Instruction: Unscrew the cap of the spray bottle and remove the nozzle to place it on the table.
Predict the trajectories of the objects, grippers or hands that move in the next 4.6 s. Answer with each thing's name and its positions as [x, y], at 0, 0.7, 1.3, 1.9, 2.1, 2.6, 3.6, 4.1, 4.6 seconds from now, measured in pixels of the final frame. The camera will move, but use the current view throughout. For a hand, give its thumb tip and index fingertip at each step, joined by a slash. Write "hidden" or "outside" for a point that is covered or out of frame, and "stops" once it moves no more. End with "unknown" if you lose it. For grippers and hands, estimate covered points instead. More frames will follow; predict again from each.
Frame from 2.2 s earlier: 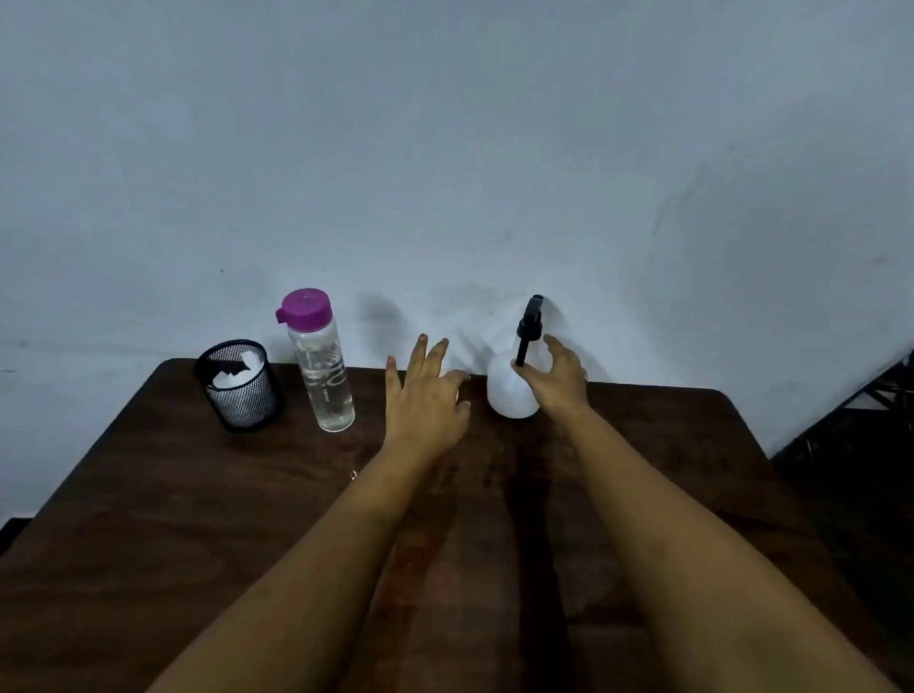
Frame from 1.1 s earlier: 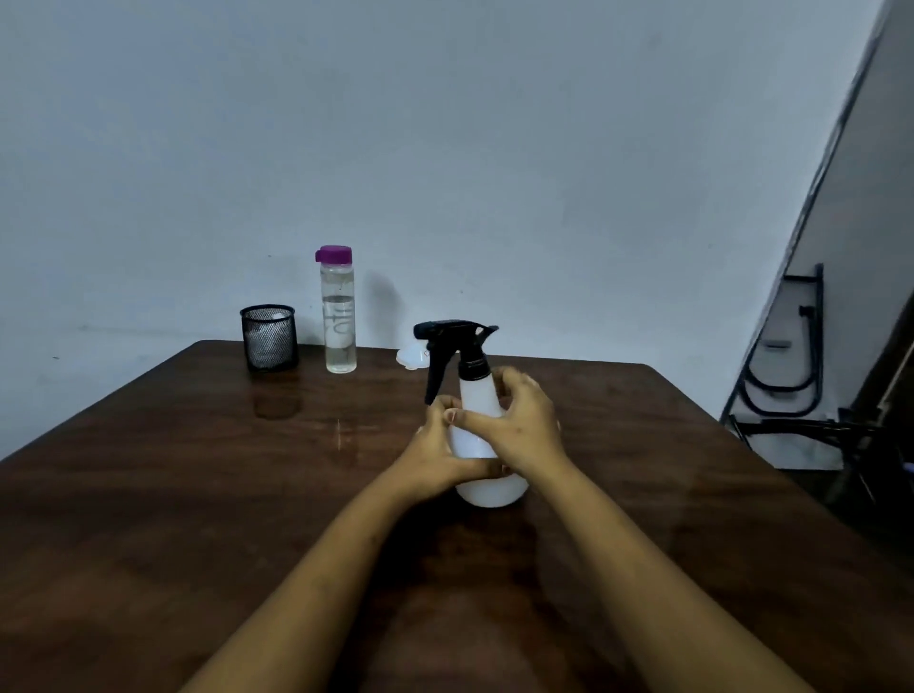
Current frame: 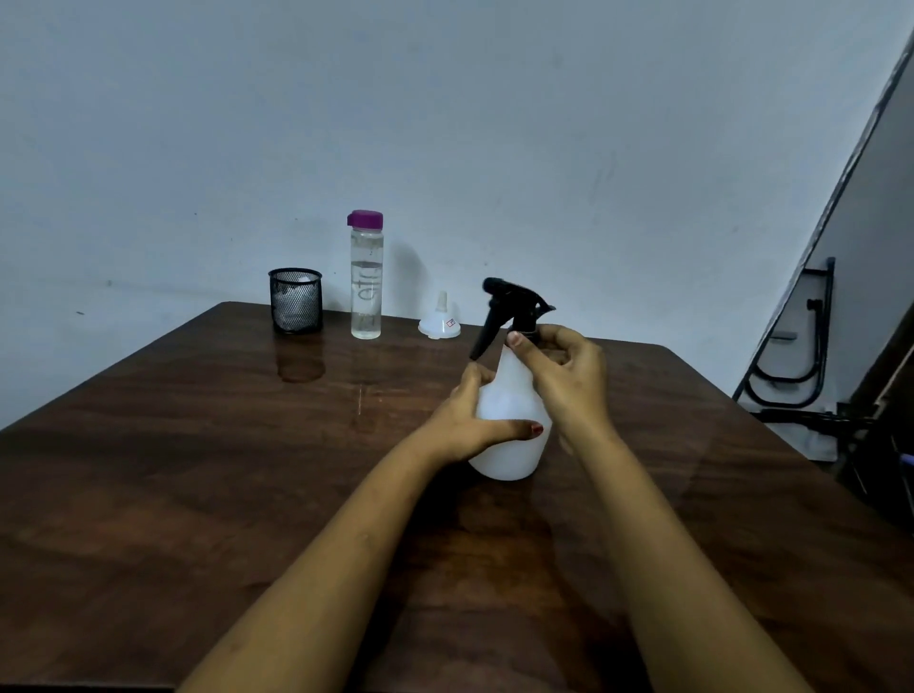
white spray bottle body: [510, 417] [509, 420] [510, 420] [513, 387] [501, 413] stops
black spray nozzle with tube: [514, 307] [527, 315] [546, 309] [545, 305] [541, 302] [536, 298] stops
left hand: [539, 425]/[502, 385] [537, 426]/[502, 388] [542, 426]/[502, 387] [525, 394]/[507, 371] [536, 425]/[499, 385] [536, 427]/[499, 385] [538, 423]/[499, 385] [541, 425]/[498, 386] [546, 426]/[497, 384]
right hand: [511, 329]/[517, 330] [518, 331]/[514, 329] [523, 337]/[544, 311] [502, 375]/[506, 332] [522, 339]/[534, 315] [499, 322]/[532, 318] [515, 336]/[547, 310] [506, 335]/[546, 295] [496, 330]/[549, 296]

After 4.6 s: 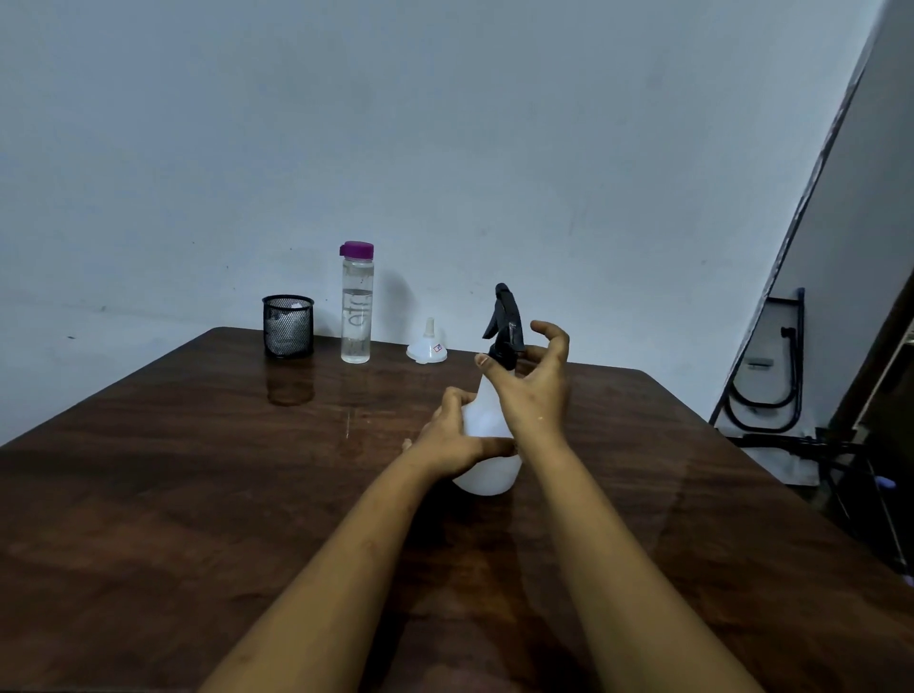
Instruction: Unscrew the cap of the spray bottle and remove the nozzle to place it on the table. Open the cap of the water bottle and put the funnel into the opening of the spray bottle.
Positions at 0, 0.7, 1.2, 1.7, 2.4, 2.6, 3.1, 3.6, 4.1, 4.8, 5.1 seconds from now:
white spray bottle body: [487, 434] [485, 417] [487, 413] [474, 405] [478, 403] [492, 405] [501, 414] [508, 403] stops
black spray nozzle with tube: [506, 323] [563, 128] [606, 156] [586, 421] [577, 462] stops
clear water bottle: [357, 310] [357, 310] [357, 310] [357, 310] [357, 310] [357, 310] [357, 310] [357, 310] [355, 308] [334, 328] [338, 362]
purple bottle cap: [357, 250] [357, 250] [357, 250] [357, 250] [357, 250] [357, 250] [357, 250] [357, 250] [354, 247] [324, 246] [333, 250]
left hand: [525, 444]/[480, 406] [513, 417]/[467, 383] [513, 414]/[470, 369] [496, 408]/[465, 366] [497, 407]/[454, 377] [497, 399]/[470, 384] [425, 416]/[441, 388] [314, 336]/[318, 330] [280, 317]/[301, 308] [289, 275]/[290, 272] [331, 256]/[340, 243]
right hand: [478, 354]/[527, 323] [565, 177]/[563, 157] [605, 208]/[609, 170] [615, 421]/[579, 420] [580, 432]/[552, 404] [491, 417]/[515, 358] [487, 397]/[549, 335] [346, 323]/[362, 299] [331, 289]/[384, 274] [306, 305]/[333, 295] [313, 334]/[323, 314]

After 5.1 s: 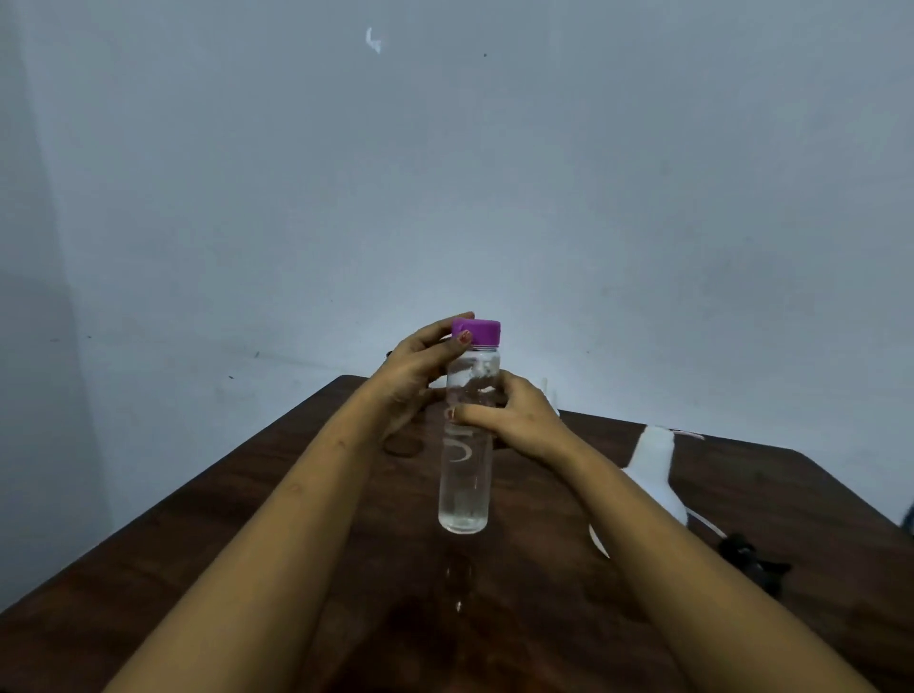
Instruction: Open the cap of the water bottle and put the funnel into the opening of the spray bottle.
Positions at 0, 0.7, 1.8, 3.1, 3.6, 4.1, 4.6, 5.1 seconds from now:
clear water bottle: [468, 437] [514, 505] [506, 477] [469, 428] [447, 419] [433, 414] stops
purple bottle cap: [477, 332] [543, 398] [530, 380] [366, 500] [363, 514] stops
left hand: [474, 336]/[478, 319] [587, 412]/[545, 374] [521, 384]/[499, 348] [381, 452]/[350, 485] [371, 470]/[354, 487] [378, 431]/[371, 436] [388, 390]/[386, 397] [411, 396]/[404, 401]
right hand: [449, 410]/[458, 389] [497, 478]/[507, 443] [479, 460]/[501, 422] [441, 430]/[474, 403] [427, 425]/[449, 397] [414, 425]/[444, 388] [522, 434]/[524, 412] [519, 405]/[531, 388]

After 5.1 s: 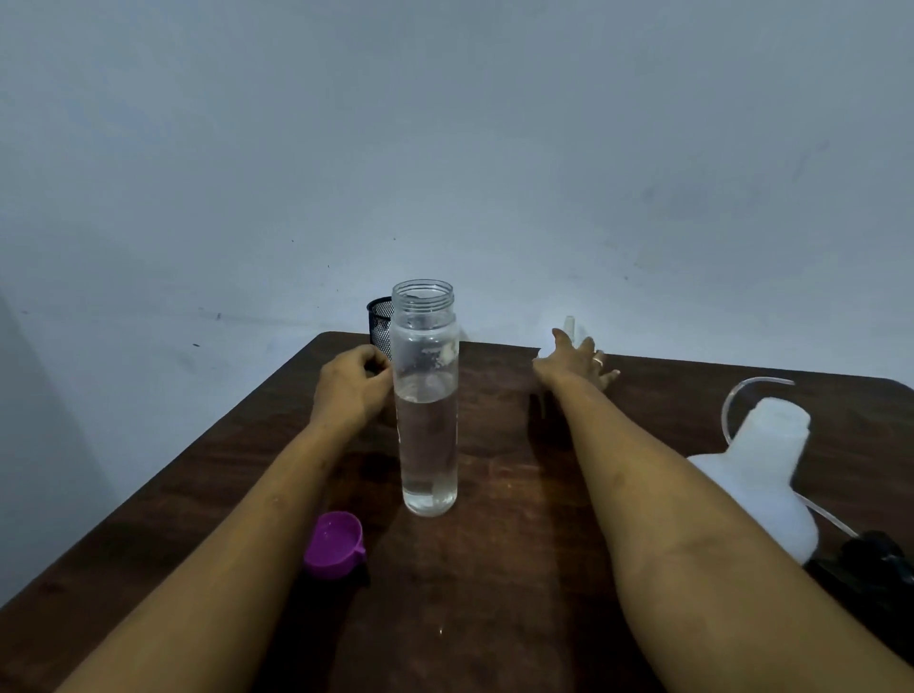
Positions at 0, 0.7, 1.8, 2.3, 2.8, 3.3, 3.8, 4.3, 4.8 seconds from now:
white spray bottle body: [757, 486] [757, 486] [732, 492] [649, 492] [630, 508] [627, 507] [618, 530] [651, 512] [651, 512]
clear water bottle: [426, 399] [426, 399] [426, 399] [426, 399] [426, 399] [426, 399] [426, 399] [426, 404] [437, 452]
white plastic funnel: [570, 339] [567, 347] [880, 335] [726, 336] [688, 383] [695, 384] stops
left hand: [399, 366]/[391, 374] [377, 393]/[375, 403] [818, 517]/[693, 436] [712, 514]/[632, 433] [686, 537]/[605, 441] [697, 543]/[609, 443] [669, 612]/[581, 429] [375, 491]/[356, 432] [364, 494]/[354, 428]
right hand: [541, 358]/[554, 333] [520, 359]/[566, 328] outside/[870, 382] [780, 297]/[716, 372] [816, 296]/[694, 413] [674, 447]/[670, 408] [668, 482]/[711, 515] [374, 366]/[478, 305] [380, 406]/[438, 375]

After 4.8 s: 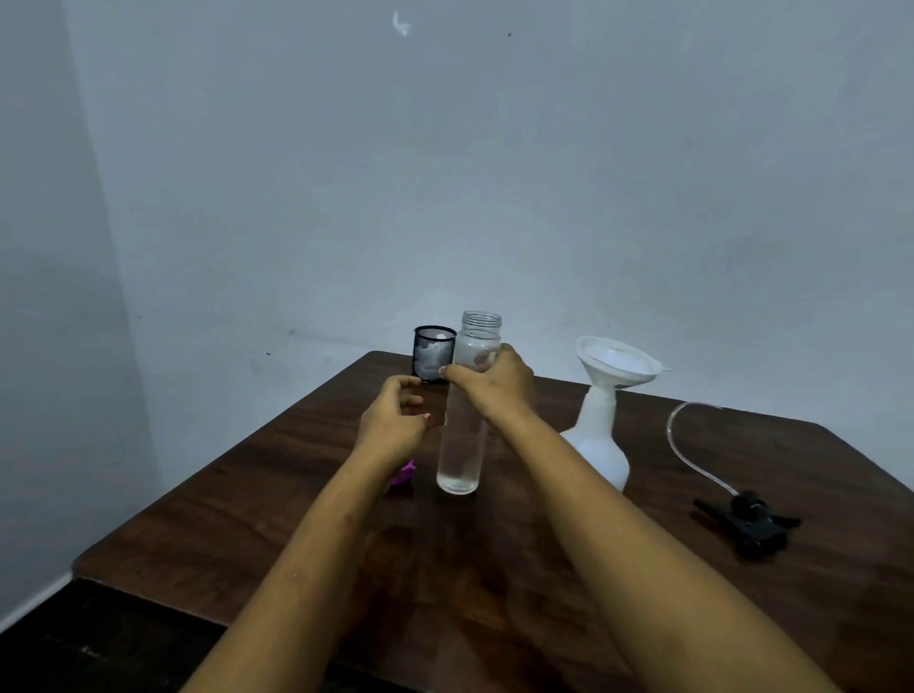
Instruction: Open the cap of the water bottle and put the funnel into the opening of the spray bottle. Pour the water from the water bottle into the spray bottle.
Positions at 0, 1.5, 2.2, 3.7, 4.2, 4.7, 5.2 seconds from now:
white spray bottle body: [596, 446] [609, 461] [596, 457] stops
clear water bottle: [468, 404] [726, 362] [721, 352] [724, 349] [727, 347] [741, 332] [744, 325]
left hand: [426, 417]/[422, 380] [610, 395]/[582, 373] [602, 391]/[580, 368] stops
right hand: [443, 363]/[474, 354] [709, 359]/[691, 313] [698, 348]/[668, 299] [698, 353]/[664, 304] [703, 353]/[666, 305] [720, 336]/[681, 285] [723, 333]/[683, 282]

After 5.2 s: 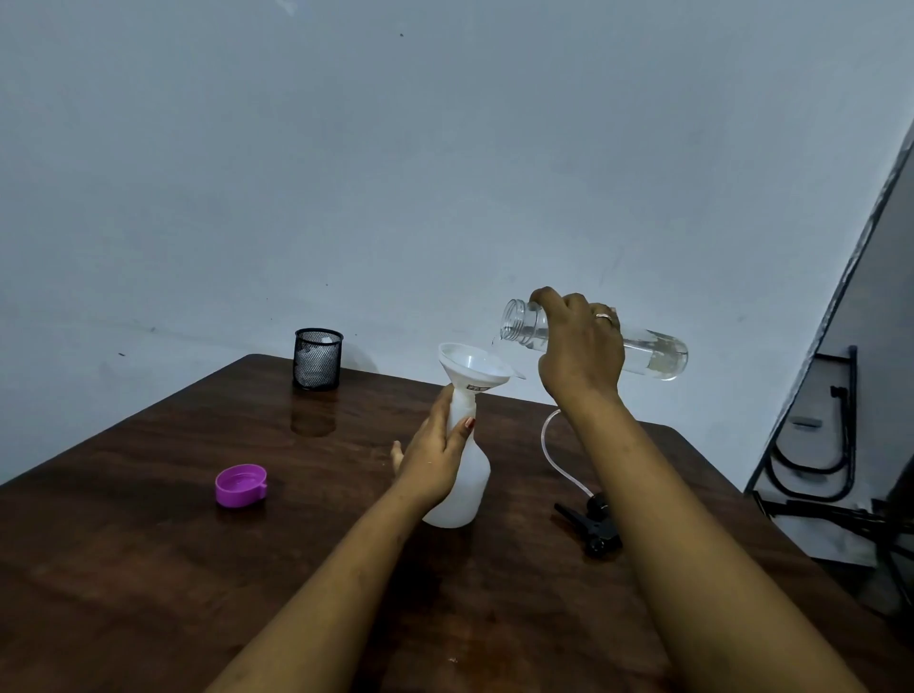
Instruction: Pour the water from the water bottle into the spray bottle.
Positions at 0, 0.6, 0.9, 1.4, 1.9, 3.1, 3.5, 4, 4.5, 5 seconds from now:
clear water bottle: [594, 340] [599, 337] [597, 344] [592, 379] [587, 362] [584, 348] [587, 346] [588, 345] stops
right hand: [575, 346]/[542, 296] [577, 345]/[548, 292] [571, 352]/[543, 299] [558, 379]/[544, 324] [559, 358]/[549, 302] [551, 341]/[523, 296] [555, 343]/[525, 297] [556, 342]/[526, 297] stops

